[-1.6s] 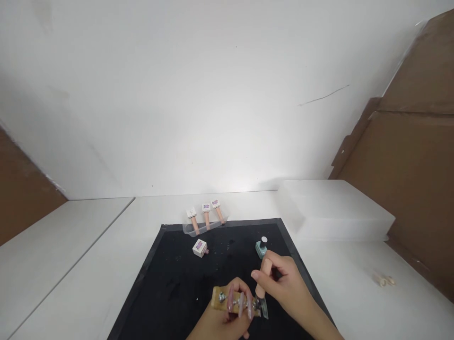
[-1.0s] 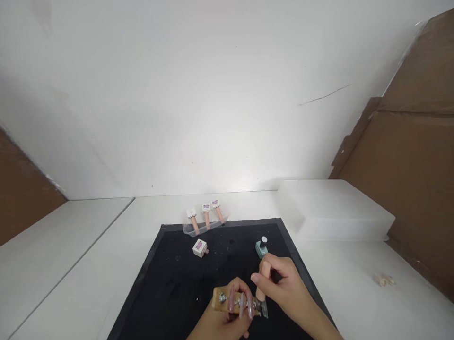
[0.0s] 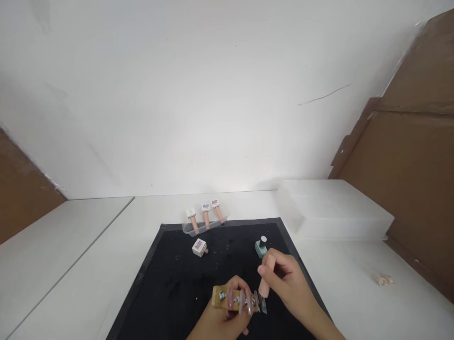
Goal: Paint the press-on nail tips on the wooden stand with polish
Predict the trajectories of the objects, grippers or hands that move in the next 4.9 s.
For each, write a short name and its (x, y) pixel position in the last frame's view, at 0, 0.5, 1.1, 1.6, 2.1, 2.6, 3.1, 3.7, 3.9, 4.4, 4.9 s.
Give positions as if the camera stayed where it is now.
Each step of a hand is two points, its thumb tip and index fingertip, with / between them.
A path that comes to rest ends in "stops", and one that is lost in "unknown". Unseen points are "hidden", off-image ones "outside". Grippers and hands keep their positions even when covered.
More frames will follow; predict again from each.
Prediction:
wooden nail stand with press-on tips: (237, 300) (237, 301) (235, 299) (236, 300) (238, 302) (240, 302) (241, 302) (241, 302) (238, 301) (235, 300) (223, 290)
nail polish brush with pink cap: (267, 278) (268, 274) (267, 273) (268, 270) (264, 269) (263, 271) (262, 276) (262, 274) (266, 270) (265, 265) (265, 256)
left hand: (260, 304)/(252, 302) (259, 305)/(251, 302) (259, 302)/(251, 301) (260, 304)/(252, 303) (259, 305)/(251, 303) (260, 306)/(253, 304) (261, 308)/(255, 304) (261, 307)/(254, 304) (258, 304)/(251, 304) (257, 301)/(250, 302) (237, 286)/(235, 290)
right hand: (254, 262)/(273, 286) (256, 260)/(273, 284) (258, 260)/(272, 284) (259, 258)/(273, 282) (255, 261)/(270, 283) (252, 262)/(269, 284) (251, 267)/(269, 286) (252, 265)/(269, 285) (256, 259)/(272, 281) (258, 255)/(266, 277) (270, 250)/(260, 255)

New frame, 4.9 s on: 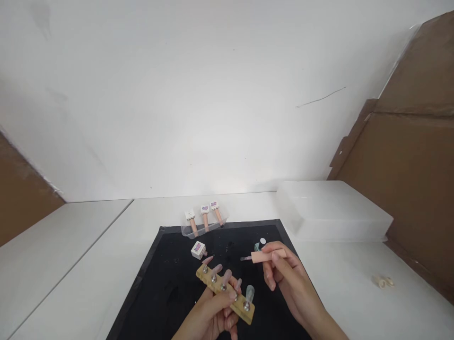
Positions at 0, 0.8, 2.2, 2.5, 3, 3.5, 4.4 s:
nail polish brush with pink cap: (267, 256) (260, 273) (261, 274) (262, 272) (268, 267) (262, 273) (263, 270)
left hand: (239, 287)/(237, 291) (235, 291)/(237, 294) (236, 286)/(239, 287) (234, 288)/(237, 290) (233, 291)/(233, 294) (234, 288)/(236, 286) (233, 294)/(232, 298)
right hand: (273, 249)/(262, 255) (263, 267)/(253, 273) (258, 269)/(255, 278) (258, 269)/(257, 276) (267, 262)/(263, 270) (261, 271)/(258, 277) (262, 259)/(258, 271)

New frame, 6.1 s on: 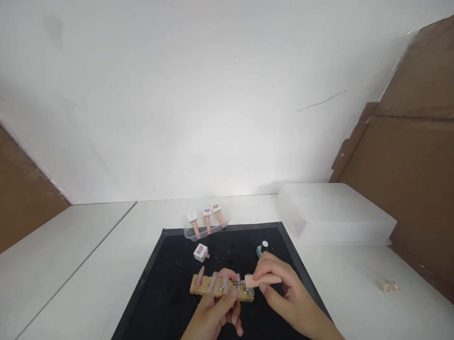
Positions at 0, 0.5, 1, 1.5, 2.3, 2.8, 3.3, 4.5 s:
wooden nail stand with press-on tips: (223, 288) (220, 291) (221, 293) (223, 296) (227, 300) (230, 301) (232, 305) (235, 303)
nail polish brush with pink cap: (261, 280) (260, 284) (260, 288) (272, 268) (266, 283) (267, 284) (267, 277) (265, 285)
left hand: (238, 283)/(237, 284) (236, 285)/(237, 284) (239, 288)/(238, 287) (241, 293)/(239, 294) (249, 299)/(244, 299) (250, 300)/(247, 302) (252, 308)/(248, 308) (257, 302)/(251, 305)
right hand: (262, 282)/(256, 285) (266, 291)/(253, 300) (265, 294)/(252, 310) (271, 268)/(268, 277) (263, 281)/(265, 290) (258, 280)/(268, 301) (258, 274)/(265, 293) (256, 279)/(273, 301)

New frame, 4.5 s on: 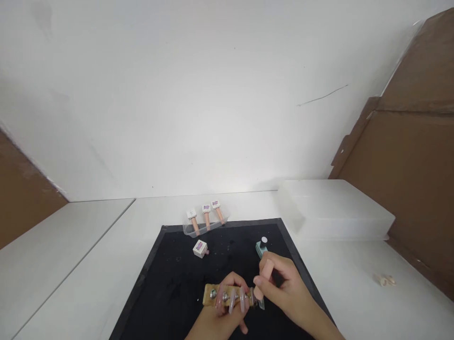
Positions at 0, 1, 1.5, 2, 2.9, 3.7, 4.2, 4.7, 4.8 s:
wooden nail stand with press-on tips: (233, 297) (235, 302) (227, 299) (229, 297) (229, 297) (237, 298) (236, 302) (241, 301) (241, 302)
nail polish brush with pink cap: (263, 280) (265, 269) (264, 271) (260, 275) (265, 264) (261, 280) (266, 269) (262, 278) (263, 274)
left hand: (254, 296)/(249, 299) (257, 303)/(250, 303) (235, 294)/(236, 297) (235, 295)/(236, 298) (246, 299)/(236, 301) (249, 300)/(246, 300) (251, 301)/(246, 305) (253, 297)/(250, 302) (252, 297)/(250, 303)
right hand: (254, 274)/(270, 295) (256, 265)/(267, 284) (263, 270)/(256, 268) (258, 274)/(253, 280) (265, 263)/(260, 264) (252, 277)/(261, 295) (258, 265)/(263, 283) (253, 275)/(267, 295) (254, 271)/(265, 290)

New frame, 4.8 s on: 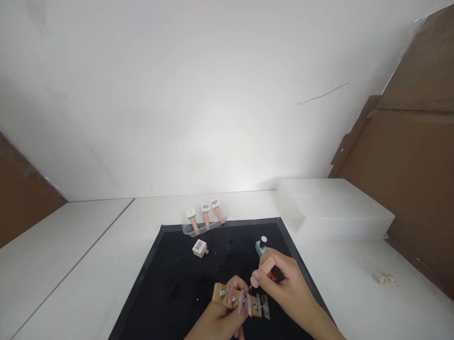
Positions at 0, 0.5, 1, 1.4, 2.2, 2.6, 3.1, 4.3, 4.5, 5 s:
nail polish brush with pink cap: (262, 273) (261, 279) (262, 281) (266, 271) (260, 271) (259, 281) (262, 265) (257, 280) (258, 278) (265, 268)
left hand: (252, 297)/(249, 302) (253, 293)/(250, 301) (245, 309)/(245, 303) (245, 311)/(241, 302) (247, 314)/(242, 307) (255, 297)/(247, 302) (254, 302)/(247, 305) (248, 317)/(247, 310) (247, 316)/(251, 309) (243, 322)/(245, 314)
right hand: (253, 269)/(265, 290) (252, 275)/(268, 295) (256, 275)/(264, 296) (264, 265)/(264, 276) (258, 265)/(261, 280) (255, 278)/(260, 290) (257, 258)/(261, 274) (250, 279)/(254, 281) (250, 278)/(254, 280) (260, 260)/(257, 265)

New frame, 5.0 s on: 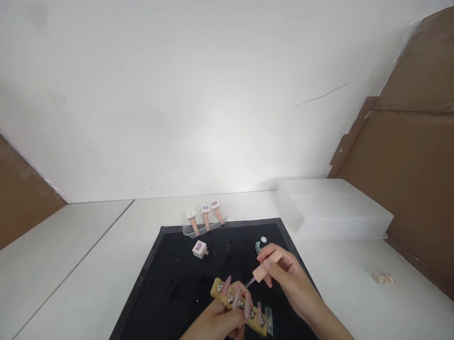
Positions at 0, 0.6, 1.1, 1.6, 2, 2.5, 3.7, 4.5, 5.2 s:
wooden nail stand with press-on tips: (240, 306) (241, 300) (242, 301) (240, 300) (242, 300) hidden (242, 304) (243, 307) (225, 297)
nail polish brush with pink cap: (267, 266) (260, 273) (259, 271) (263, 268) (259, 267) (258, 273) (259, 274) (261, 267) (268, 251)
left hand: (246, 320)/(247, 312) (249, 310)/(249, 306) (249, 311)/(250, 306) (249, 306)/(248, 304) (255, 308)/(251, 307) unknown
right hand: (262, 258)/(259, 264) (253, 270)/(261, 284) (251, 268)/(259, 283) (255, 265)/(262, 280) (251, 264)/(259, 280) (252, 274)/(255, 279) (255, 277)/(257, 284) (254, 263)/(258, 281) (263, 247)/(259, 255)

